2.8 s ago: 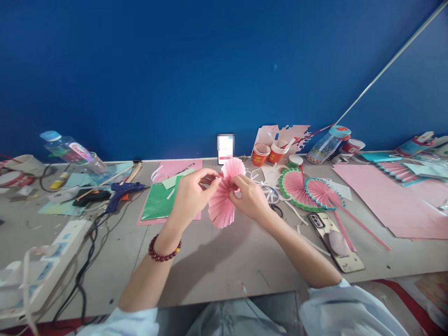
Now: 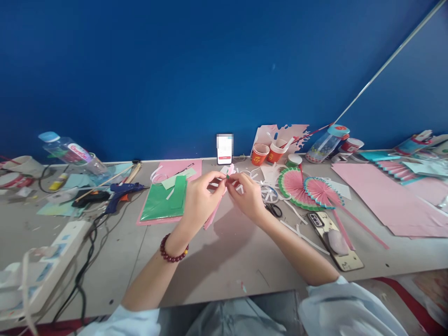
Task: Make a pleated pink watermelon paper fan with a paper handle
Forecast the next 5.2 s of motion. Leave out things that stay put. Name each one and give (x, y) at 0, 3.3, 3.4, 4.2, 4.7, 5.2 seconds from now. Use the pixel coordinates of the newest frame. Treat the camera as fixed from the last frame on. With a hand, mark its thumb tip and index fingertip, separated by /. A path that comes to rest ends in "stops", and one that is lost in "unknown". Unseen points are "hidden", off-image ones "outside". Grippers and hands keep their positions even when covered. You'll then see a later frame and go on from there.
green-rimmed pleated watermelon paper fan: (220, 200) (224, 189) (223, 188) (231, 211) (230, 219) (229, 222)
left hand: (223, 182)/(228, 180) (201, 165)/(198, 159) (200, 166)/(196, 158) (221, 207)/(224, 208) (223, 215)/(223, 216) (222, 217)/(225, 219)

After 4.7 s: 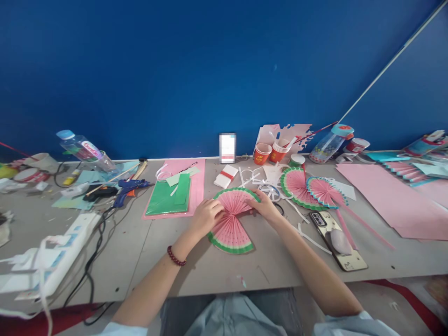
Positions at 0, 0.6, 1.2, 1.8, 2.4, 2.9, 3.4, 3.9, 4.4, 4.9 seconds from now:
left hand: (224, 211)/(224, 212) (224, 213)/(226, 216) (229, 217)/(232, 219) (231, 217)/(233, 220) (226, 212)/(228, 216) (226, 211)/(227, 214) (245, 247)/(241, 237) (243, 241)/(242, 232) (243, 241)/(244, 230) (243, 241)/(244, 229)
right hand: (244, 199)/(247, 193) (247, 203)/(246, 194) (247, 202)/(245, 197) (247, 203)/(246, 198) (244, 204)/(242, 204) (243, 205)/(239, 205) (244, 205)/(242, 207) (246, 205)/(243, 210) (247, 209)/(243, 212) (245, 210)/(242, 214)

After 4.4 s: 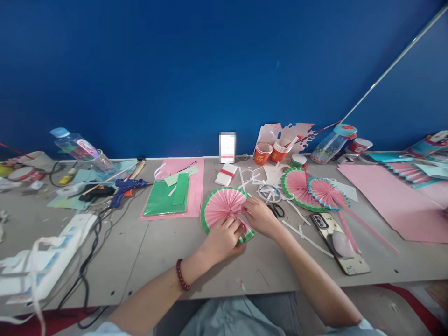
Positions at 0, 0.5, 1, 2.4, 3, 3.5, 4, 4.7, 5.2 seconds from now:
green-rimmed pleated watermelon paper fan: (228, 212) (228, 213) (228, 212) (226, 223) (228, 231) (216, 243) stops
blue-rimmed pink paper fan with handles: (329, 194) (329, 194) (329, 194) (329, 194) (329, 194) (329, 194) (327, 195) (249, 177) (217, 203)
left hand: (243, 243)/(244, 232) (242, 243)/(244, 231) (242, 243)/(242, 230) (225, 212)/(224, 201) (226, 224)/(237, 211) (230, 226)/(237, 214) (231, 222)/(235, 207) (213, 205)/(228, 195) (212, 205)/(214, 199)
right hand: (247, 210)/(243, 213) (245, 212)/(242, 215) (245, 216)/(239, 217) (244, 207)/(239, 200) (246, 209)/(237, 209) (256, 211)/(245, 204) (338, 219)/(344, 220) (281, 202)/(272, 199) (238, 198)/(237, 200)

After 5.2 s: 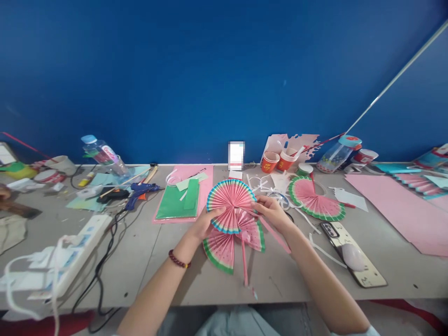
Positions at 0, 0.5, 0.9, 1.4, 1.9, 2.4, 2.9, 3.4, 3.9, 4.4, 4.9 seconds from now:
blue-rimmed pink paper fan with handles: (232, 205) (235, 205) (240, 213) (241, 213) (239, 208) (239, 208) (240, 210) (242, 216) (242, 235) (241, 232) (240, 226)
left hand: (225, 209)/(226, 203) (227, 206)/(227, 202) (231, 213)/(232, 207) (233, 214)/(234, 207) (229, 209)/(232, 203) (230, 209)/(231, 200) (231, 211)/(233, 201) (227, 207)/(231, 207) (237, 213)/(237, 212) (235, 211)/(233, 209) (231, 210)/(227, 207)
right hand: (250, 202)/(248, 205) (250, 219)/(244, 208) (253, 215)/(246, 209) (256, 204)/(250, 207) (254, 207)/(250, 206) (254, 207)/(249, 206) (257, 204)/(257, 205) (256, 204)/(260, 210) (246, 212)/(244, 212) (248, 209)/(246, 210) (248, 209)/(245, 205)

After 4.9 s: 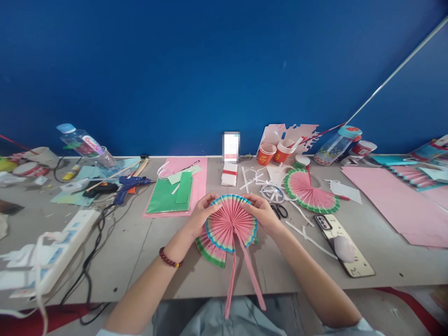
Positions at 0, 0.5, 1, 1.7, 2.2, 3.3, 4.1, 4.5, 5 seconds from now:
blue-rimmed pink paper fan with handles: (231, 223) (229, 220) (228, 213) stops
left hand: (223, 205)/(219, 201) (221, 201)/(217, 200) (216, 195)/(211, 197) (214, 194)/(209, 197) stops

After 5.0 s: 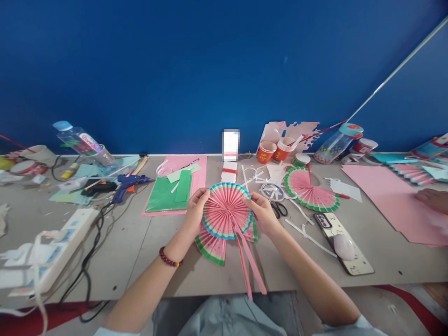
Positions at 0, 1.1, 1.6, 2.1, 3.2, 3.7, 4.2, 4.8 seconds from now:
blue-rimmed pink paper fan with handles: (227, 211) (247, 193) (241, 200) (240, 200) (252, 193) hidden hidden (241, 200)
left hand: (210, 191)/(209, 195) (206, 189)/(213, 187) (216, 196)/(218, 195) (216, 197)/(218, 196) (195, 185)/(200, 184) (194, 185)/(200, 185) (200, 186)/(204, 186) (218, 200)/(219, 198)
right hand: (243, 198)/(242, 199) (265, 186)/(265, 190) (257, 189)/(258, 192) (257, 189)/(257, 191) (269, 185)/(267, 189) unknown

